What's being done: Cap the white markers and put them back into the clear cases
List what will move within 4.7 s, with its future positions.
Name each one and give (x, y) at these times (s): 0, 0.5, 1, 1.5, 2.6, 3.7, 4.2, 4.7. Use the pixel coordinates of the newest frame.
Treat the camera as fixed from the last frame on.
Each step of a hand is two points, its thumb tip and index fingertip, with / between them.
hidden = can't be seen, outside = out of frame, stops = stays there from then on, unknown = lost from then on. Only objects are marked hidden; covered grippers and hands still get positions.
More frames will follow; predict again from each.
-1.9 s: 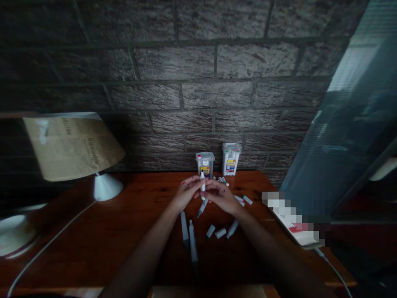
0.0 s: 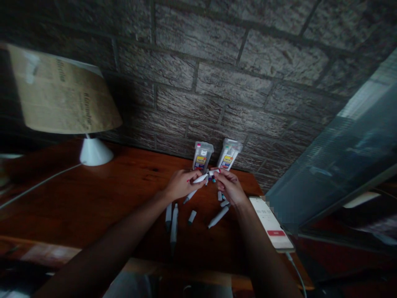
white marker: (198, 180) (198, 180) (199, 181) (205, 180) (216, 175) (243, 183) (238, 185) (232, 187)
white cap with pink end: (214, 172) (210, 175) (208, 178) (213, 169) (225, 164) (255, 175) (249, 176) (244, 176)
left hand: (204, 182)/(201, 181) (204, 181)/(200, 181) (204, 184)/(199, 186) (209, 184)/(207, 187) (206, 171)/(203, 181) (178, 160)/(178, 170) (181, 161)/(179, 172) (181, 162)/(179, 172)
right hand: (214, 174)/(211, 171) (211, 174)/(210, 178) (200, 183)/(201, 183) (207, 175)/(204, 175) (219, 169)/(222, 158) (257, 169)/(256, 178) (251, 170)/(249, 179) (246, 169)/(243, 178)

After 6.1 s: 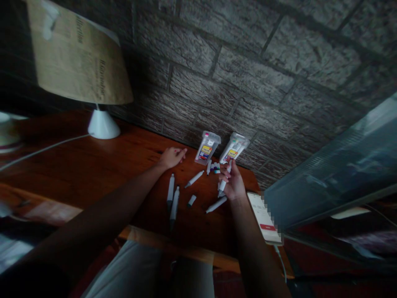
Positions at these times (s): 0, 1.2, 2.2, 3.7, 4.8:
white cap with pink end: (230, 166) (235, 172) (232, 169) hidden hidden
right hand: (231, 159)/(229, 159) (234, 164)/(233, 169) (237, 158)/(233, 166) unknown

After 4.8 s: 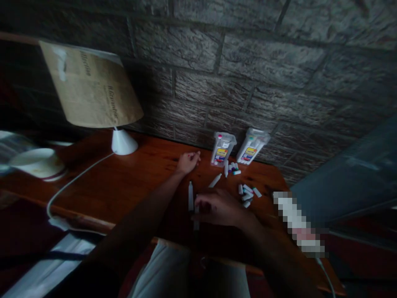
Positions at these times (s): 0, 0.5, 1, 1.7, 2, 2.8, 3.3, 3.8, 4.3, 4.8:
white marker with grey end: (197, 214) (203, 195) (214, 199) (219, 187) stops
white marker with grey end: (190, 198) (190, 198) (190, 198) (199, 192) (210, 178) (201, 173) (208, 177) (207, 184) (212, 178) (218, 178)
white cap with teal end: hidden hidden hidden hidden hidden (232, 168) (226, 164) (224, 172) (228, 166) (229, 165)
left hand: (201, 152)/(200, 161) (201, 153)/(199, 161) (203, 160)/(191, 170) (210, 182)/(198, 183) (214, 167)/(207, 171) (213, 161)/(210, 170) (220, 169)/(216, 176) (223, 176)/(220, 180) (223, 171)/(221, 183) (226, 181)/(225, 184)
right hand: (194, 216)/(196, 210) (202, 199)/(204, 196) (208, 189)/(206, 185) (231, 171)/(228, 169) (240, 176)/(236, 170) (234, 172)/(231, 168) (230, 165)/(228, 162) (223, 174)/(221, 170) (227, 174)/(226, 161) (230, 167)/(224, 167)

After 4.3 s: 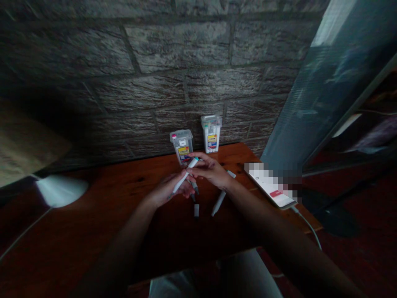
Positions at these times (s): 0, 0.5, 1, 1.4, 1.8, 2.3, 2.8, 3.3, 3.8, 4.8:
white marker with grey end: (180, 183) (184, 181) (187, 181) (185, 183) (185, 178) (185, 181) (186, 179) (179, 175) (176, 171) (176, 171)
white cap with teal end: (193, 163) (192, 162) (193, 163) (194, 160) (190, 159) (191, 162) (194, 159) (200, 174) (204, 181) (204, 181)
left hand: (188, 170)/(194, 182) (194, 180)/(198, 182) (194, 178)/(198, 182) (193, 177)/(198, 182) (191, 175)/(197, 178) (192, 176)/(196, 179) (192, 176)/(194, 180) (181, 163)/(190, 174) (178, 160)/(185, 171) (178, 160)/(185, 170)
right hand: (190, 173)/(188, 159) (191, 164)/(188, 167) (190, 167)/(188, 164) (189, 169)/(192, 168) (193, 162)/(192, 165) (192, 162)/(191, 165) (197, 157)/(198, 156) (198, 176)/(201, 175) (218, 167)/(221, 169) unknown

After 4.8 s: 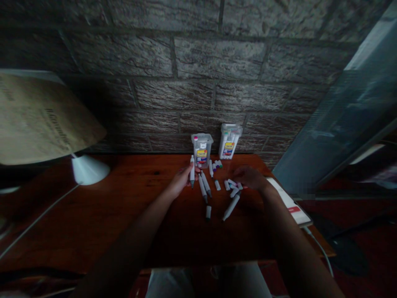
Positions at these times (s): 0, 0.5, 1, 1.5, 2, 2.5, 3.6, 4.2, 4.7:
white marker with grey end: (192, 171) (193, 170) (192, 172) (193, 170) (194, 172) (196, 177) (203, 181) (204, 183) (201, 183)
white cap with green end: hidden hidden hidden hidden hidden (227, 175) (218, 164) (220, 169) (235, 162)
white marker cap: (234, 192) (234, 192) (234, 192) (229, 194) (223, 196) (225, 200) stops
left hand: (195, 161)/(199, 171) (196, 161)/(200, 171) (195, 161)/(200, 171) (196, 161)/(200, 171) (198, 161)/(200, 172) (204, 170)/(203, 175) (210, 185)/(208, 187) (211, 188)/(207, 187) (210, 181)/(205, 186)

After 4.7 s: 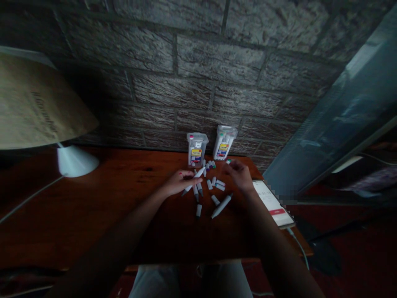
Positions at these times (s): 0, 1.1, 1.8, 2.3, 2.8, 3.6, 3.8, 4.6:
white marker with grey end: (194, 180) (189, 170) (188, 174) (192, 180) (192, 184) (229, 178) (233, 177) (228, 185)
white cap with dark end: (198, 210) (198, 210) (195, 207) (215, 161) (205, 169) (232, 163) (238, 161) (235, 168)
left hand: (202, 179)/(197, 184) (195, 165)/(196, 173) (195, 165)/(195, 173) (201, 182)/(200, 184) (201, 185)/(199, 187) (196, 165)/(199, 179) stops
right hand: (222, 163)/(224, 163) (203, 191)/(201, 187) (195, 221)/(191, 211) (219, 160)/(216, 163) (203, 175)/(204, 167) (235, 160)/(235, 160) (237, 159)/(239, 165) (233, 160)/(233, 167)

